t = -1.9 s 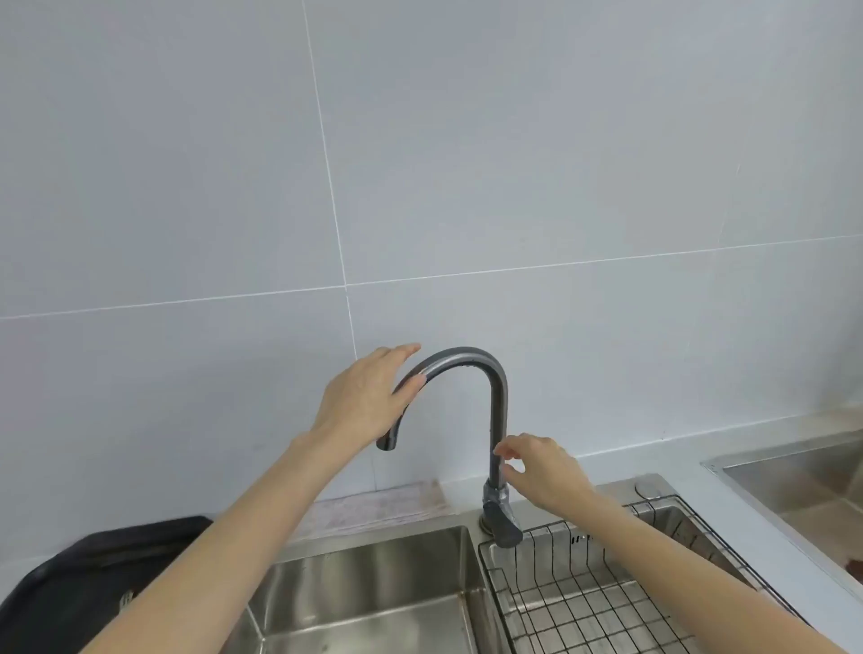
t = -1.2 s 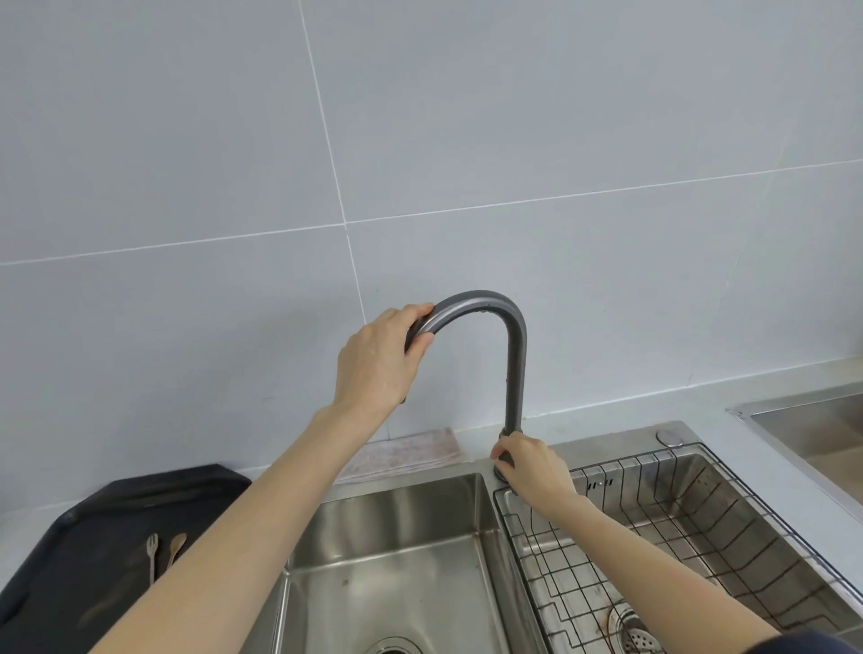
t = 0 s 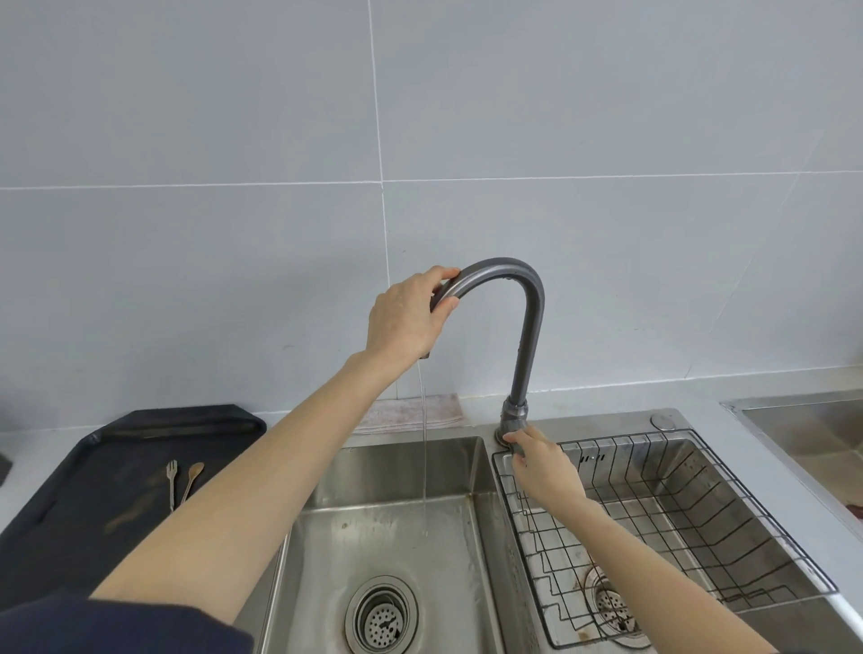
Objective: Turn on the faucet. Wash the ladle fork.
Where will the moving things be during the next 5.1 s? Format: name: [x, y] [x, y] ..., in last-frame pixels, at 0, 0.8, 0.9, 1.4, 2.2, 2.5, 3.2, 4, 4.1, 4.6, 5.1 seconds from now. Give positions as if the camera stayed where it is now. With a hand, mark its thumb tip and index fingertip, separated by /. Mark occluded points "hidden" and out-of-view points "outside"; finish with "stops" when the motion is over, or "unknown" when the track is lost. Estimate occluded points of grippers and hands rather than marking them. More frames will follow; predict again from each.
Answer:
twisted metal ladle fork: [173, 504] [173, 504] [173, 504] [173, 504] [155, 545] [184, 522] [380, 514] [433, 500] [435, 498] [433, 494] [431, 490]
left hand: [451, 290]/[453, 264] [300, 433]/[298, 394] [269, 456]/[265, 423] [169, 523]/[164, 523] [178, 553]/[169, 568] [198, 535]/[199, 537] [386, 457]/[394, 457] [432, 401]/[437, 411] [435, 409]/[439, 417] [432, 428]/[439, 432] [433, 416]/[440, 419]
right hand: [516, 450]/[504, 433] [389, 497]/[391, 462] [364, 503]/[365, 471] [214, 538]/[218, 540] [172, 579]/[185, 573] [190, 572]/[199, 565] [393, 582]/[388, 578] [446, 568]/[433, 568] [446, 568]/[435, 568] [442, 557]/[438, 558] [439, 552]/[438, 559]

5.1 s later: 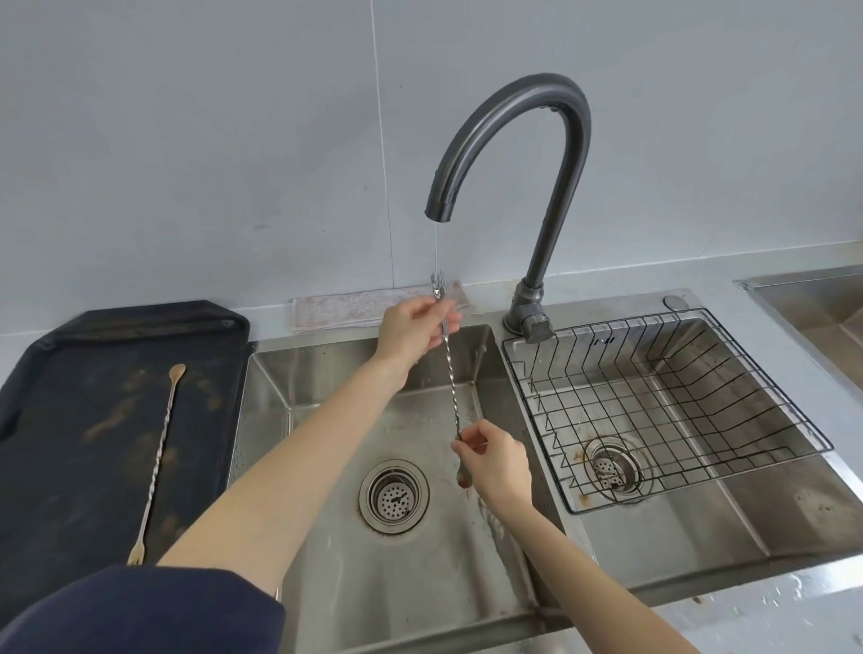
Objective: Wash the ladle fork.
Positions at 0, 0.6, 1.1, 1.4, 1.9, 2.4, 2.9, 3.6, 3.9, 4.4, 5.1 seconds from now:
twisted metal ladle fork: [452, 379] [416, 361] [403, 350] [411, 351] [423, 358] [437, 354] [431, 312] [437, 323] [401, 278] [376, 299] [367, 373]
left hand: [449, 300]/[455, 303] [407, 344]/[417, 337] [397, 371]/[397, 378] [396, 355]/[401, 365] [433, 272]/[433, 275] [439, 278]/[443, 281] [431, 267]/[440, 268] [438, 254]/[448, 255] [395, 255]/[409, 255] [365, 301]/[370, 304] [351, 377]/[352, 377]
right hand: [457, 438]/[458, 445] [465, 387]/[463, 385] [432, 309]/[430, 309] [429, 292]/[426, 296] [429, 323]/[424, 325] [433, 355]/[426, 359] [441, 376]/[435, 384] [445, 393]/[444, 402] [442, 329]/[440, 333] [441, 285]/[432, 285] [451, 373]/[447, 374]

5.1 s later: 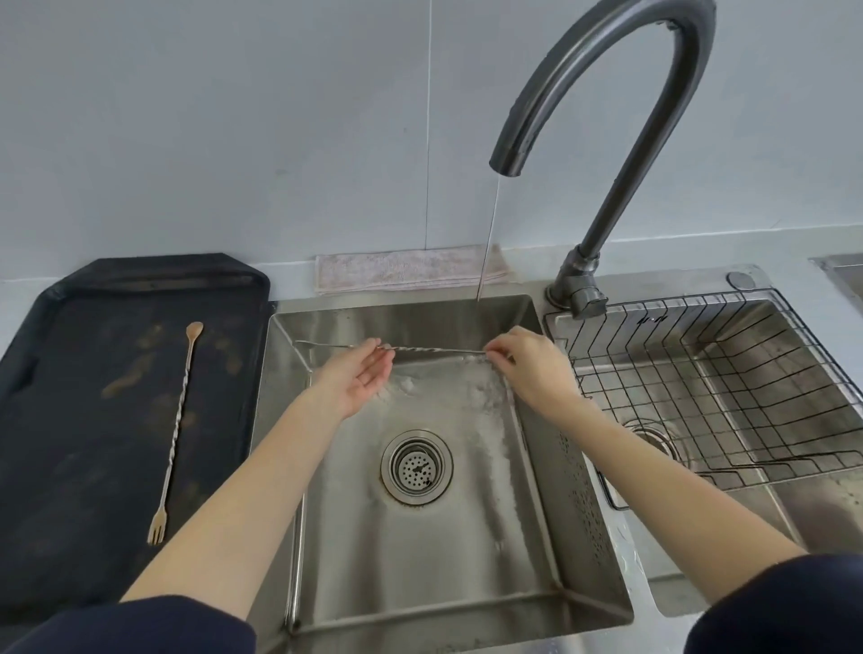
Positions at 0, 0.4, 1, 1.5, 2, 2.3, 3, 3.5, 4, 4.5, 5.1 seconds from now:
twisted metal ladle fork: [403, 349] [414, 411] [414, 445] stops
twisted metal ladle fork: [177, 430] [177, 430] [177, 430] [177, 430] [177, 430] [179, 432] [191, 429] [303, 385] [447, 371] [494, 371] [483, 367]
left hand: [380, 348]/[382, 349] [366, 409]/[368, 406] [362, 447]/[366, 445] [354, 426]/[347, 410] [211, 407]/[207, 392] [180, 439]/[160, 438] [188, 435]/[191, 440] [299, 398]/[304, 398] [430, 305]/[440, 305] [503, 293]/[511, 299] [472, 255]/[485, 263]
right hand: [490, 350]/[484, 350] [487, 411]/[482, 414] [482, 437]/[482, 436] [440, 428]/[441, 415] [294, 392]/[289, 399] [209, 412]/[203, 416] [188, 424]/[201, 409] [294, 383]/[297, 372] [444, 385]/[447, 379] [487, 386]/[491, 381] [481, 384]/[480, 379]

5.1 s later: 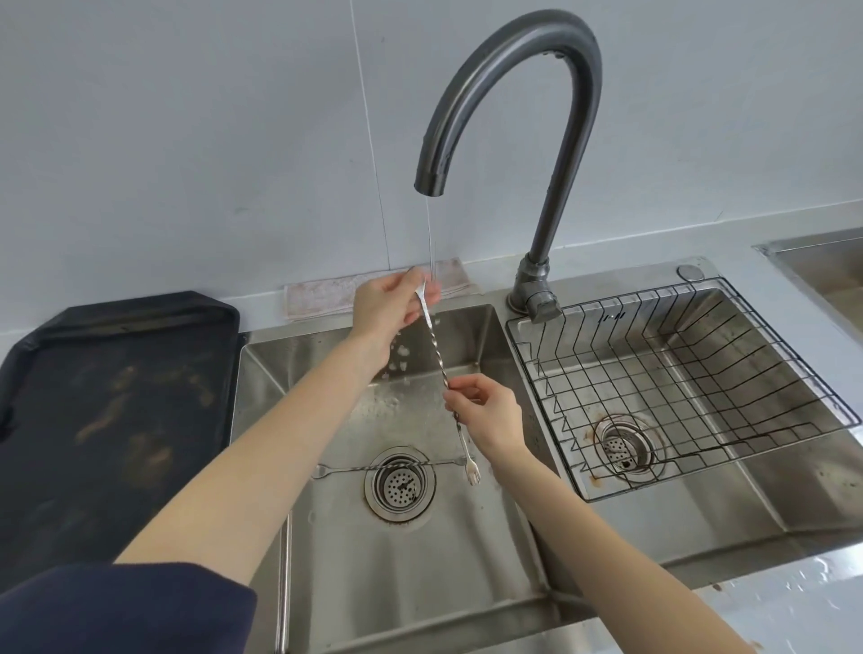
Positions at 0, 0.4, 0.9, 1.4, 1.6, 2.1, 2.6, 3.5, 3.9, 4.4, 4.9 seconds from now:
twisted metal ladle fork: [444, 375] [446, 350] [426, 304] [417, 329] [428, 310] [425, 335] [435, 349] [437, 303] [454, 305] [404, 296] [392, 371]
left hand: [420, 270]/[432, 276] [451, 311]/[459, 312] [417, 271]/[428, 273] [405, 335]/[404, 338] [414, 343]/[417, 352] [435, 255]/[437, 256] [437, 265]/[443, 271] [433, 248]/[454, 259] [449, 240]/[466, 251] [362, 236]/[380, 237] [332, 345]/[337, 348]
right hand: [445, 392]/[443, 387] [443, 364]/[445, 361] [444, 350]/[441, 347] [431, 319]/[413, 311] [426, 293]/[420, 292] [424, 304]/[414, 302] [428, 333]/[426, 346] [439, 346]/[437, 359] [454, 374]/[449, 375] [463, 349]/[461, 348] [466, 397]/[464, 396]

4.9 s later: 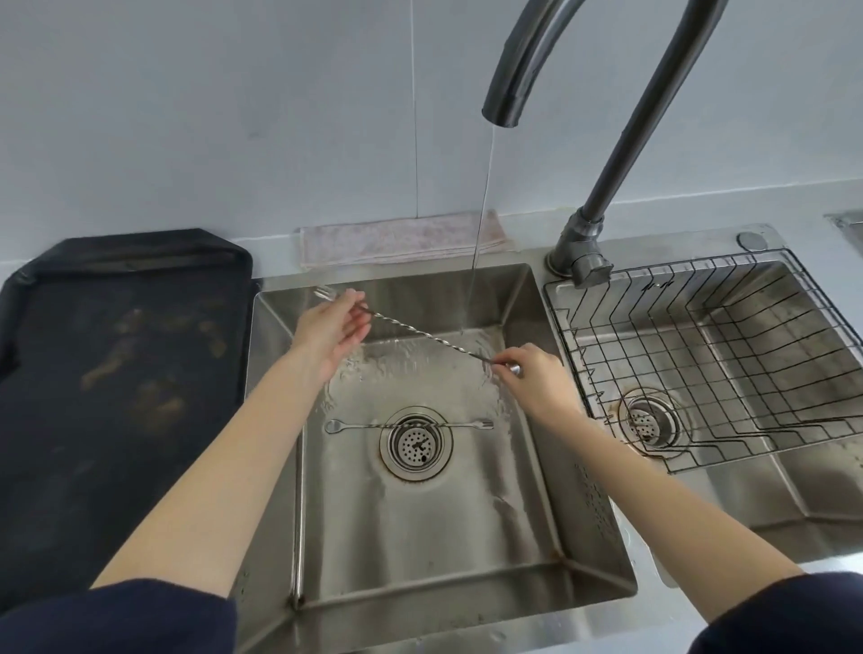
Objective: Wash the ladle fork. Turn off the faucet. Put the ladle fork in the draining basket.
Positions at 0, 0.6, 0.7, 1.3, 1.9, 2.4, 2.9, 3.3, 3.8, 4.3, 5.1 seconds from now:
dark gray faucet lever: [592, 271] [592, 271] [592, 271] [592, 271] [572, 274] [590, 267] [585, 262] [574, 258] [590, 261] stops
twisted metal ladle fork: [418, 332] [416, 425] [416, 430] [426, 436] [426, 436] [426, 436] [426, 436] [426, 436] [426, 436] [420, 432] [422, 425]
left hand: [356, 300]/[362, 303] [350, 410]/[355, 408] [349, 418]/[354, 416] [359, 385]/[356, 382] [451, 103]/[437, 69] [561, 1]/outside [562, 7]/outside [545, 46]/outside [397, 314]/[393, 298] [405, 426]/[410, 417] [406, 418]/[406, 416]
right hand: [496, 364]/[493, 363] [493, 435]/[491, 431] [492, 439]/[491, 435] [484, 414]/[484, 399] [578, 283]/[571, 258] [610, 262]/[598, 259] [602, 231]/[587, 231] [558, 258]/[544, 236] [481, 363]/[474, 349] [471, 425]/[468, 424] [468, 426]/[465, 424]

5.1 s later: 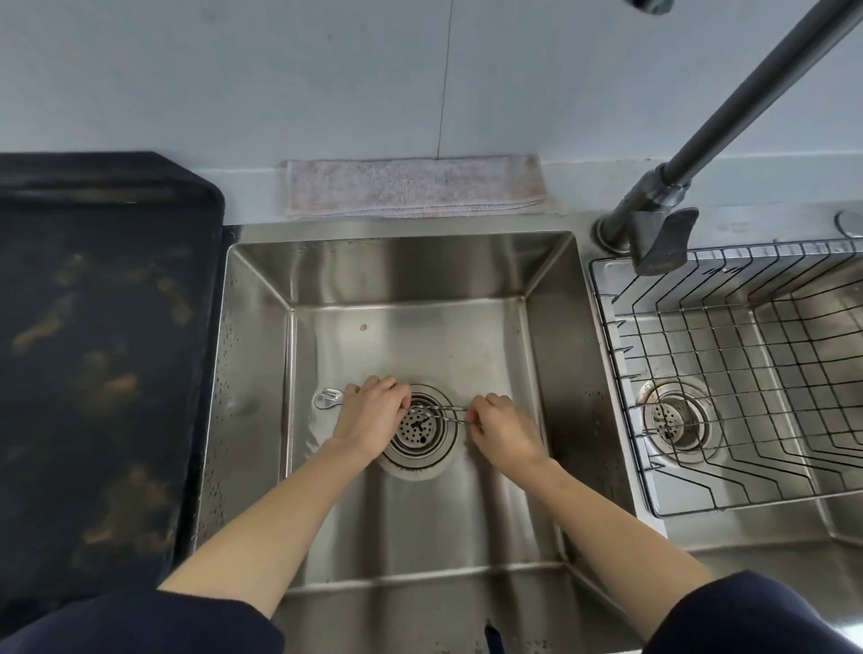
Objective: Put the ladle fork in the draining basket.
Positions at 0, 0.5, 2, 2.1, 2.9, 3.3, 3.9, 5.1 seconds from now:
twisted metal ladle fork: [425, 409] [440, 396] [781, 378] [773, 373] [707, 360] [734, 356] [719, 360] [719, 360]
left hand: [406, 400]/[407, 396] [411, 384]/[410, 376] [748, 382]/[737, 375] [739, 374]/[728, 367] [673, 352]/[668, 350] [705, 352]/[692, 342] [662, 388]/[652, 338] [390, 419]/[387, 372]
right hand: [477, 415]/[472, 410] [511, 395]/[496, 384] outside/[854, 357] outside/[839, 353] [790, 349]/[761, 343] [830, 355]/[793, 341] [789, 397]/[760, 351] [480, 406]/[467, 378]

